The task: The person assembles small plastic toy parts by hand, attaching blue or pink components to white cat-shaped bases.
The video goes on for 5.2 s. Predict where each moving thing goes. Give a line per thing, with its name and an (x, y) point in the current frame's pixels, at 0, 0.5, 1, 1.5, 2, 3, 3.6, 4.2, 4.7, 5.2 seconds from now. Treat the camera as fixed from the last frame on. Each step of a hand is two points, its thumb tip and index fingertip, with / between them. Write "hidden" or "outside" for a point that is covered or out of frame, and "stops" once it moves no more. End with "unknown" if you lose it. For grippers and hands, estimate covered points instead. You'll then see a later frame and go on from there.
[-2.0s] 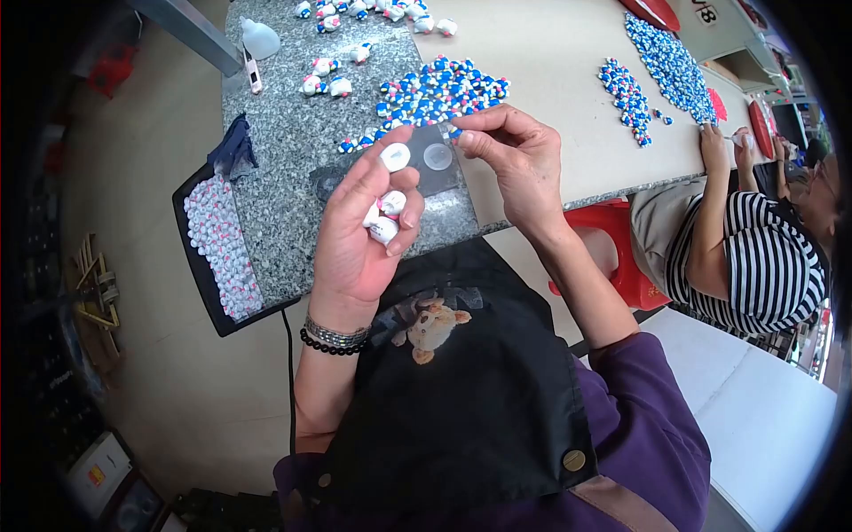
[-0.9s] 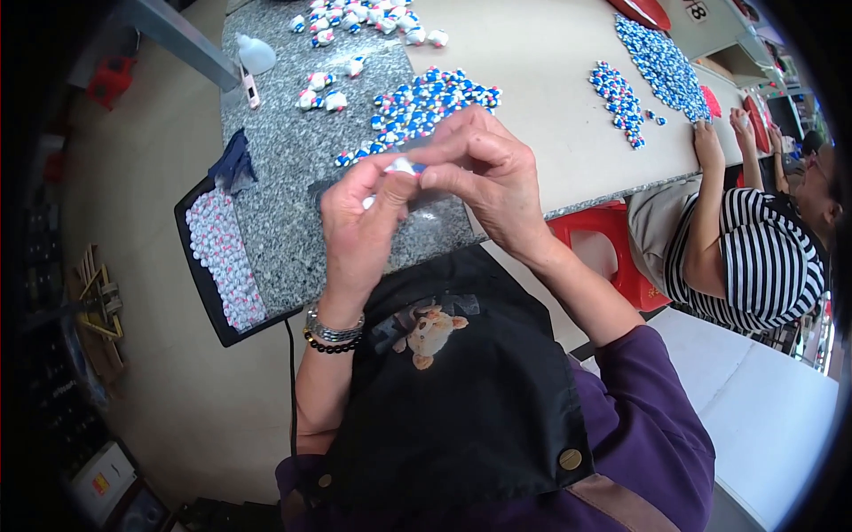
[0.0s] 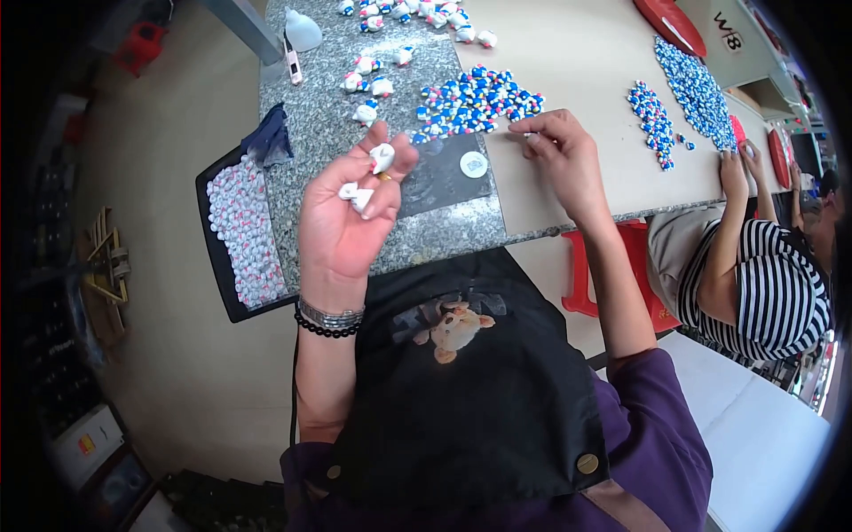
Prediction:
white cat head with pink bow: (382, 157) (426, 189) (422, 186) (431, 181) (418, 184) (451, 176) (392, 125) (350, 111) (401, 117) (412, 85)
white cat head with pink bow: (361, 199) (413, 222) (410, 222) (418, 226) hidden hidden hidden hidden hidden hidden
white cat head with pink bow: (347, 192) (413, 251) (412, 246) (417, 248) (411, 251) (441, 243) hidden hidden hidden hidden
small blue toy body: (530, 136) (515, 154) (506, 154) (502, 157) (492, 160) (469, 165) (411, 122) (367, 108) (420, 119) (428, 92)
left hand: (363, 149)/(385, 128) (385, 173)/(437, 174) (398, 173)/(438, 162) (413, 181)/(441, 162) (407, 183)/(430, 167) (451, 179)/(454, 171) (393, 129)/(393, 126) (352, 109)/(352, 104) (406, 124)/(408, 118) (418, 97)/(414, 90)
right hand: (535, 137)/(522, 121) (519, 148)/(514, 141) (507, 152)/(501, 149) (496, 163)/(503, 152) (474, 172)/(489, 159) (473, 167)/(483, 170) (485, 110)/(477, 83) (450, 113)/(448, 95) (427, 124)/(436, 123) (429, 97)/(443, 95)

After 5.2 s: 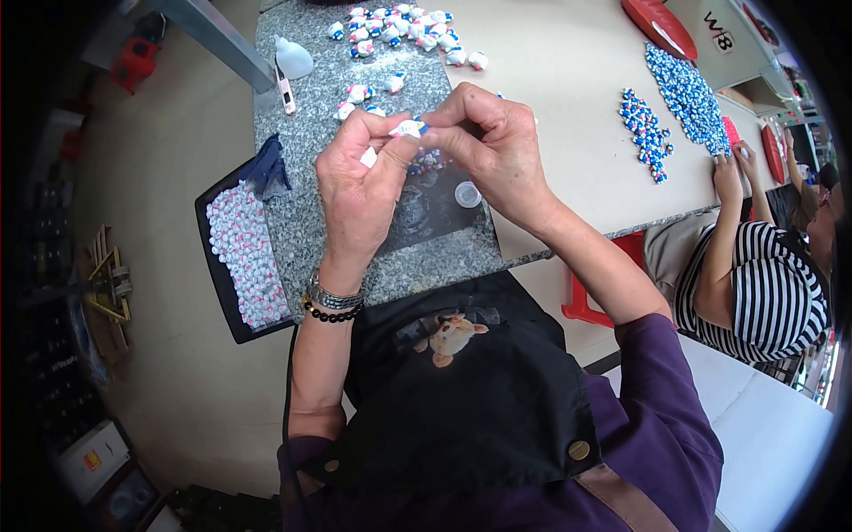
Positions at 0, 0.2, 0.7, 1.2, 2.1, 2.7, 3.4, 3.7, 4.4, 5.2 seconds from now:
white cat head with pink bow: (406, 129) (409, 118) (432, 84) (438, 75) stops
white cat head with pink bow: hidden hidden (349, 170) (396, 212) (431, 230) (427, 226) (417, 221) (428, 212) (449, 215) (410, 88)
white cat head with pink bow: hidden hidden (354, 197) (389, 263) (420, 277) (416, 276) (409, 276) (421, 268) hidden hidden
small blue toy body: hidden hidden hidden (521, 132) (522, 173) (496, 181) (484, 179) (478, 177) (462, 212) (421, 88)
left hand: (413, 134)/(409, 125) (416, 129)/(408, 113) (327, 134)/(354, 124) (368, 205)/(407, 179) (392, 214)/(441, 214) (403, 220)/(438, 206) (403, 225)/(423, 204) (429, 213)/(434, 198) (459, 222)/(444, 205) (413, 93)/(402, 78)
right hand: (423, 133)/(437, 131) (429, 121)/(434, 119) (444, 76)/(451, 74) (515, 145)/(525, 132) (532, 163)/(519, 165) (496, 183)/(497, 170) (484, 197)/(488, 189) (482, 179)/(485, 172) (457, 218)/(473, 212) (519, 144)/(522, 127)

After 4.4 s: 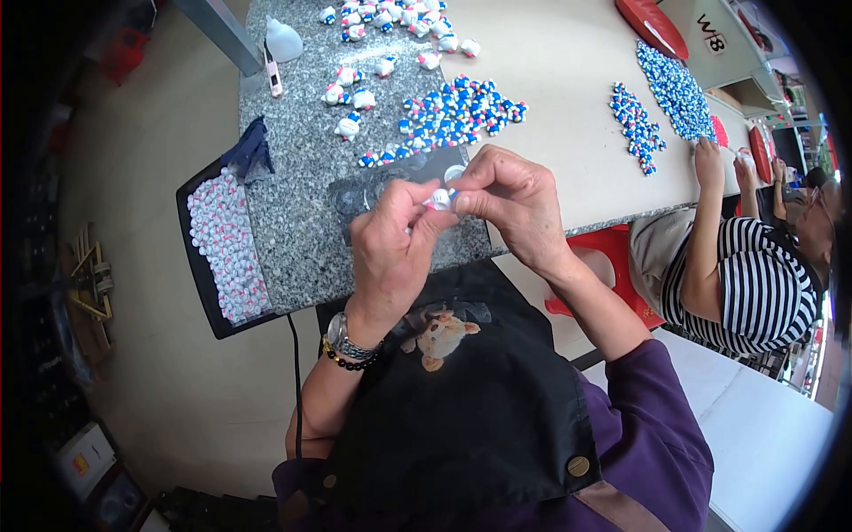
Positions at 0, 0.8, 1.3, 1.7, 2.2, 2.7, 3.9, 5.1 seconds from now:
white cat head with pink bow: (439, 199) (399, 74) (394, 79) stops
white cat head with pink bow: hidden hidden (377, 134) (405, 181) (394, 182) (386, 203) (434, 192) (424, 52)
small blue toy body: (453, 197) (411, 74) (409, 79) (409, 79) (409, 79) (409, 79) (409, 79) hidden
small blue toy body: hidden (507, 116) (521, 124) (506, 147) (481, 166) hidden (449, 192) (404, 51)
left hand: (450, 207)/(434, 189) (403, 79)/(393, 63) (390, 134)/(391, 110) (399, 183)/(414, 149) (376, 181)/(405, 164) (357, 195)/(386, 185) (438, 199)/(428, 185) (346, 347)/(348, 352)
right hand: (448, 203)/(464, 197) (509, 133)/(513, 116) (521, 132)/(530, 127) (514, 144)/(508, 138) (486, 166)/(485, 153) (477, 177)/(473, 170) (455, 191)/(458, 183) (423, 56)/(423, 41)

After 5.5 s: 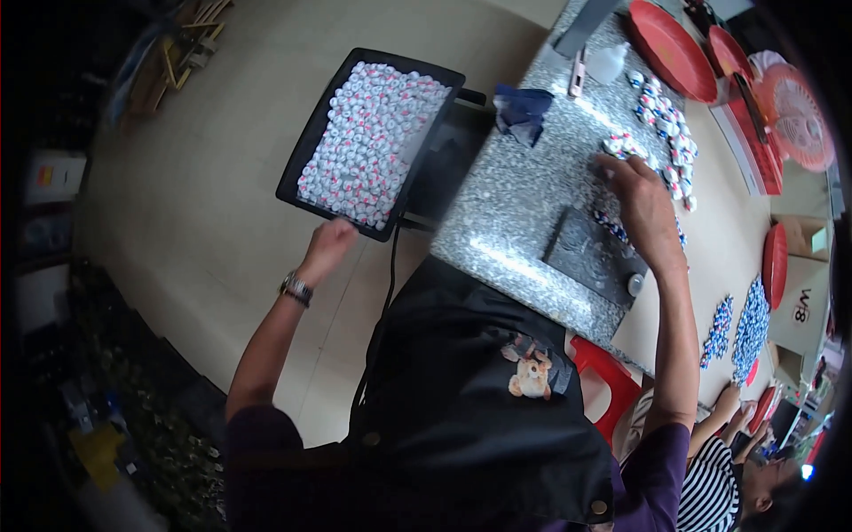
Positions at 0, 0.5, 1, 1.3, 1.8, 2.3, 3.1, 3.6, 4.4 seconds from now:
group of assembled cat figures: (622, 148) (619, 158) (619, 158) (619, 158) (619, 158) (607, 149) (647, 146) (670, 146) (670, 146)
handful of white cat heads: hidden hidden hidden hidden hidden hidden (378, 324) (685, 311) (658, 179)
pile of blue toy bodies: (654, 238) (654, 238) (654, 238) (654, 238) (654, 238) (654, 238) (654, 238) (654, 238) (677, 239)
left hand: (355, 235)/(349, 242) (381, 139)/(357, 134) (391, 161)/(385, 149) (419, 141)/(411, 132) (387, 161)/(380, 151) (362, 153)/(362, 154) (385, 345)/(378, 341) (615, 209)/(610, 215) (609, 154)/(610, 144)
right hand: (627, 185)/(604, 157) (678, 253)/(683, 221) (671, 326)/(673, 313) (664, 332)/(666, 320) (669, 249)/(676, 221) (613, 180)/(607, 154) (641, 159)/(626, 136) (686, 291)/(693, 282) (612, 221)/(598, 200)

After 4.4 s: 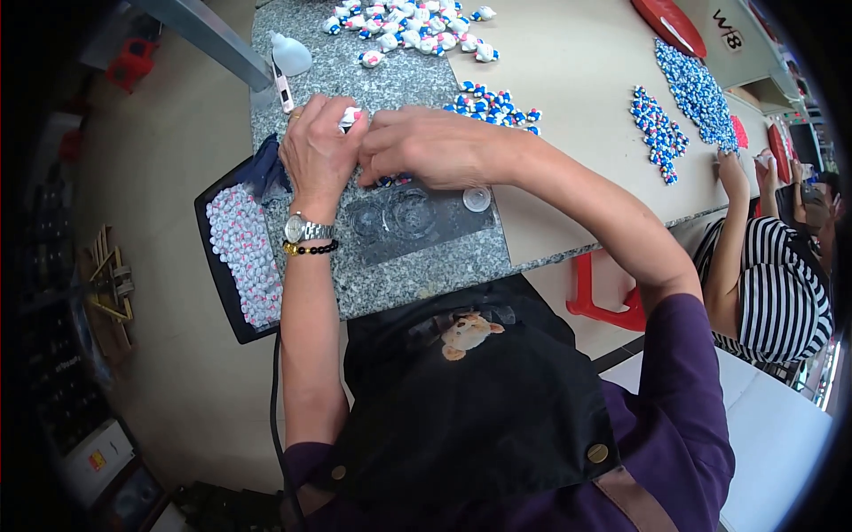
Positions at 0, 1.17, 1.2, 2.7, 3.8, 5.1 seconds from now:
handful of white cat heads: (350, 120) (370, 125) stops
pile of blue toy bodies: (482, 112) (527, 159) (528, 158) (538, 136) stops
white cat head with pink bow: hidden hidden hidden hidden (388, 205) (435, 225)
white cat head with pink bow: hidden hidden hidden hidden (403, 239) (425, 266)
white cat head with pink bow: hidden hidden hidden hidden (387, 262) (422, 284)
small blue toy body: hidden hidden hidden (536, 78) (533, 186) (483, 193)
left hand: (359, 115)/(350, 107) (382, 130)/(370, 118) (383, 132)/(371, 119) (350, 182)/(336, 141) (363, 201)/(397, 176) (428, 223)/(437, 205)
right hand: (397, 173)/(363, 174) (472, 127)/(454, 127) (455, 120)/(434, 120) (544, 64)/(522, 68) (540, 183)/(524, 169) (496, 199)/(492, 190)

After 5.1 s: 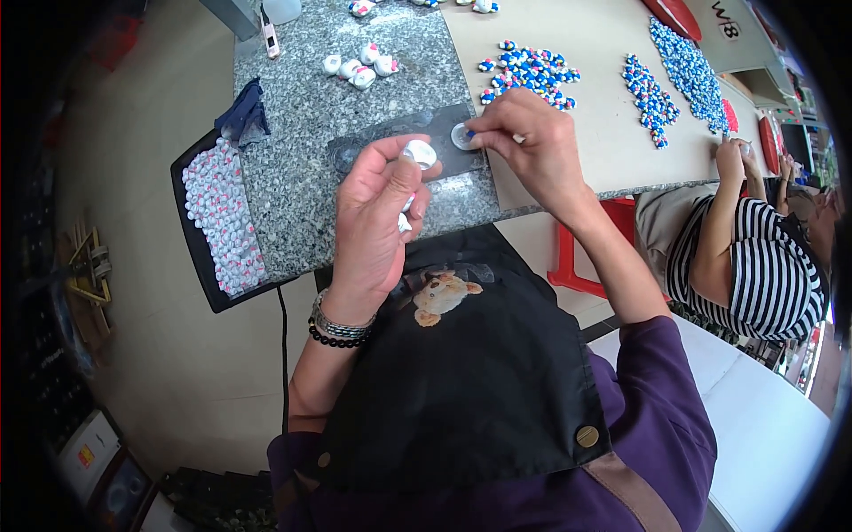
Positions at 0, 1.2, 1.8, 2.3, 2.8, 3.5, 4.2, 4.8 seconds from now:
white cat head with pink bow: (419, 154) (336, 113) (319, 87) stops
white cat head with pink bow: (407, 202) hidden (310, 124) (377, 144) (388, 155) (424, 130) (442, 150) (301, 127)
white cat head with pink bow: (403, 222) hidden (298, 171) (367, 210) (375, 219) (406, 205) hidden hidden
small blue toy body: (470, 134) (351, 108) (333, 82) stops
small blue toy body: hidden hidden (555, 98) (516, 112) (471, 131) (493, 113) (459, 149) (316, 120)
left hand: (413, 153)/(422, 141) (337, 119)/(334, 109) (314, 117)/(311, 98) (336, 133)/(396, 128) (364, 138)/(401, 135) (412, 125)/(434, 117) (446, 153)/(441, 131) (307, 131)/(303, 117)
right hand: (483, 142)/(479, 131) (579, 98)/(577, 79) (561, 103)/(562, 91) (484, 147)/(471, 137) (485, 132)/(481, 121) (499, 112)/(497, 102) (464, 148)/(469, 144) (551, 120)/(554, 105)

